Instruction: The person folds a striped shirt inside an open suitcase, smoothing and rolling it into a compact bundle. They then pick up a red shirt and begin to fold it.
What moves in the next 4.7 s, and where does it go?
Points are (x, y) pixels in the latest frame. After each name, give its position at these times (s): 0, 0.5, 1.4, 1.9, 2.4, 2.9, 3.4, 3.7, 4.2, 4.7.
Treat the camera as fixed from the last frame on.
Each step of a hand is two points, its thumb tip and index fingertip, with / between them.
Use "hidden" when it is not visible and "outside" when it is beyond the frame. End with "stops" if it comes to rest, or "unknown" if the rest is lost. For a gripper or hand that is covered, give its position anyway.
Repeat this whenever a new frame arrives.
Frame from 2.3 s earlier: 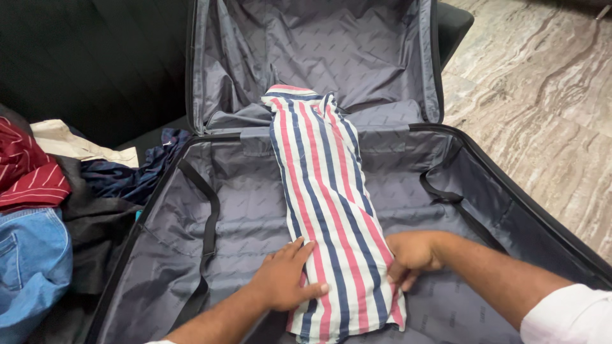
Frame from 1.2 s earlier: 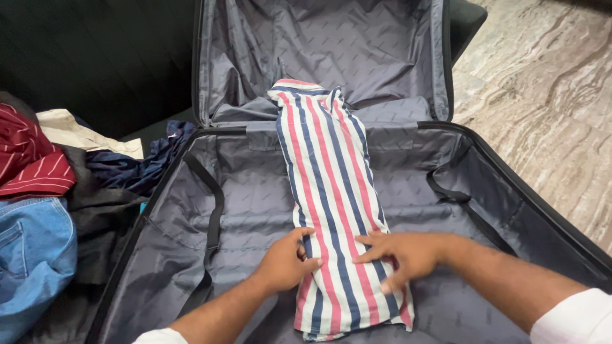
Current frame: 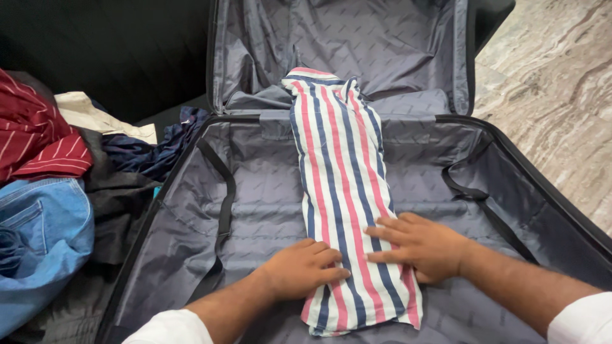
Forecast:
pink, navy and white striped shirt: (344, 196) (342, 173) (342, 183) stops
left hand: (321, 281)/(345, 275) (323, 221)/(328, 222) (329, 252)/(319, 219) (342, 237)/(338, 227) (332, 222)/(322, 214) (371, 262)/(363, 266) (360, 256)/(365, 258) (368, 269)/(361, 272) (359, 233)/(346, 228) (323, 236)/(319, 227)
right hand: (410, 269)/(366, 258) (379, 220)/(372, 236) (387, 228)/(379, 220) (362, 264)/(360, 231) (376, 220)/(381, 216) (371, 216)/(372, 216) (382, 235)/(367, 222) (373, 234)/(363, 203) (376, 262)/(365, 221) (374, 254)/(367, 221)

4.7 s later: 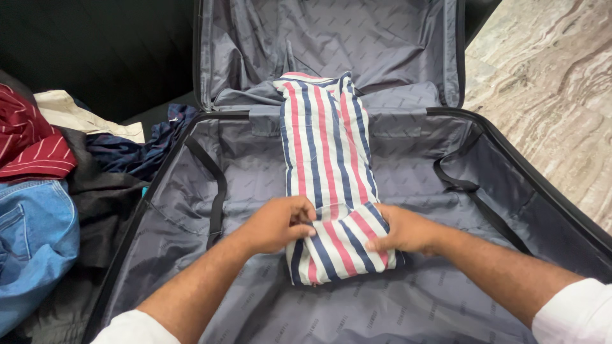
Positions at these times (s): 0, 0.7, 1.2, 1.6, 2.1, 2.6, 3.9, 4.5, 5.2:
pink, navy and white striped shirt: (332, 180) (331, 179) (333, 177) (332, 174) stops
left hand: (315, 234)/(310, 224) (307, 215)/(308, 210) (326, 227)/(301, 240) (320, 221)/(320, 214) (322, 265)/(326, 243) (316, 259)/(315, 235) (314, 232)/(321, 227) (314, 217)/(301, 206) (337, 259)/(331, 212)
right hand: (366, 249)/(359, 217) (367, 227)/(366, 219) (367, 222)/(374, 196) (369, 223)/(377, 197) (361, 252)/(358, 242) (369, 265)/(362, 227) (382, 226)/(365, 217) (375, 206)/(367, 210) (381, 207)/(389, 210)

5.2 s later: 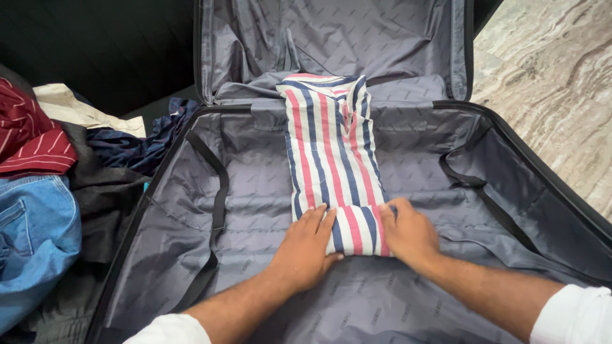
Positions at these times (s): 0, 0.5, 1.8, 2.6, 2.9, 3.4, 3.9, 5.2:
pink, navy and white striped shirt: (335, 169) (336, 168) (333, 170) (332, 170) (330, 166) (332, 167) (332, 167) (337, 196)
left hand: (338, 257)/(332, 210) (330, 260)/(322, 207) (307, 242)/(307, 236) (298, 232)/(280, 214) (335, 235)/(321, 192) (315, 259)/(309, 205) (309, 238)/(301, 217) (296, 205)/(282, 207)
right hand: (382, 205)/(390, 208) (390, 202)/(400, 201) (389, 251)/(387, 242) (380, 228)/(376, 222) (358, 234)/(366, 187) (360, 261)/(356, 213) (373, 253)/(361, 216) (387, 195)/(396, 191)

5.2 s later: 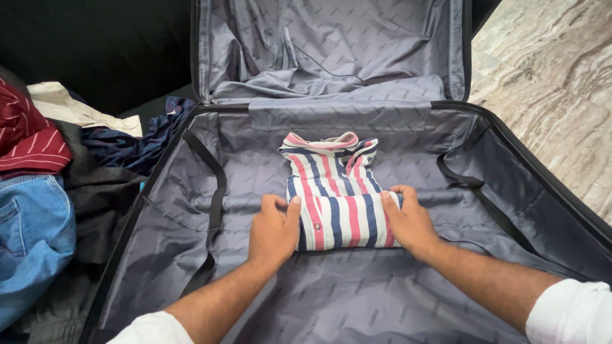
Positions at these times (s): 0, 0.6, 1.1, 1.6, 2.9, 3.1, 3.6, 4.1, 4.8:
pink, navy and white striped shirt: (337, 196) (338, 196) (335, 199) (336, 199) (341, 207) (344, 219) (337, 215) (338, 215) (355, 253)
left hand: (296, 204)/(282, 206) (298, 225)/(290, 210) (284, 240)/(288, 220) (291, 208)/(285, 207) (308, 208)/(312, 224) (309, 216)/(313, 230) (320, 240)/(320, 225) (325, 250)/(317, 224) (328, 247)/(311, 234)
right hand: (387, 195)/(397, 191) (387, 196)/(391, 200) (379, 202)/(385, 206) (387, 199)/(383, 207) (369, 206)/(368, 214) (371, 211)/(366, 226) (353, 242)/(358, 220) (365, 254)/(362, 218) (380, 214)/(386, 211)

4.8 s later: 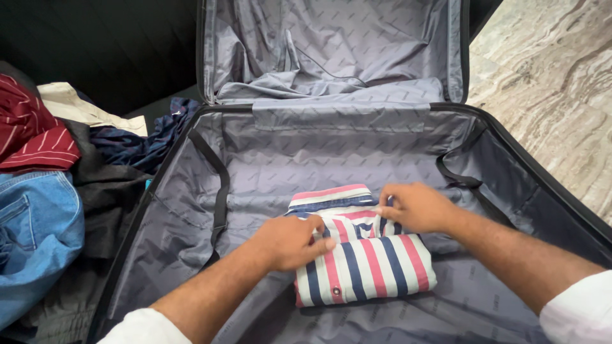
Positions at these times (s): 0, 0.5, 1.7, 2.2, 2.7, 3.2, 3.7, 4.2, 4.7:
pink, navy and white striped shirt: (358, 250) (358, 255) (356, 251) (356, 250) (358, 252) (355, 238) (354, 227) (357, 229) (360, 236)
left hand: (332, 245)/(315, 233) (333, 240)/(326, 246) (332, 260)/(335, 235) (336, 257)/(329, 245) (323, 288)/(327, 244) (320, 243)/(317, 227) (315, 222)/(316, 223) (316, 245)/(318, 221) (313, 210)/(321, 228)
right hand: (382, 213)/(388, 210) (377, 225)/(376, 216) (382, 250)/(362, 232) (377, 253)/(374, 236) (375, 245)/(384, 233) (405, 251)/(379, 227) (390, 202)/(383, 216) (393, 197)/(380, 216) (389, 215)/(384, 227)

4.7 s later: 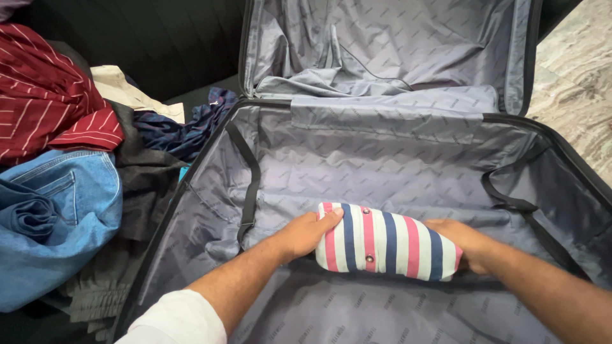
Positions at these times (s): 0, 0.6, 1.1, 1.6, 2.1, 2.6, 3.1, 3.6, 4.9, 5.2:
pink, navy and white striped shirt: (385, 242) (379, 234) (379, 226) (373, 231) (376, 230) (373, 231) (372, 228) (367, 225) (375, 228) (377, 234)
left hand: (339, 211)/(345, 229) (336, 217)/(333, 183) (340, 250)/(336, 202) (338, 205)/(328, 219) (357, 241)/(352, 220) (353, 208)/(338, 196) (333, 263)/(346, 203) (335, 242)/(317, 188) (342, 222)/(348, 208) (346, 228)/(354, 217)
right hand: (418, 223)/(411, 235) (418, 255)/(401, 210) (409, 256)/(411, 211) (407, 212)/(414, 242) (409, 208)/(400, 202) (402, 210)/(408, 199) (407, 237)/(393, 209) (402, 238)/(394, 209) (403, 224)/(403, 210) (406, 234)/(397, 221)

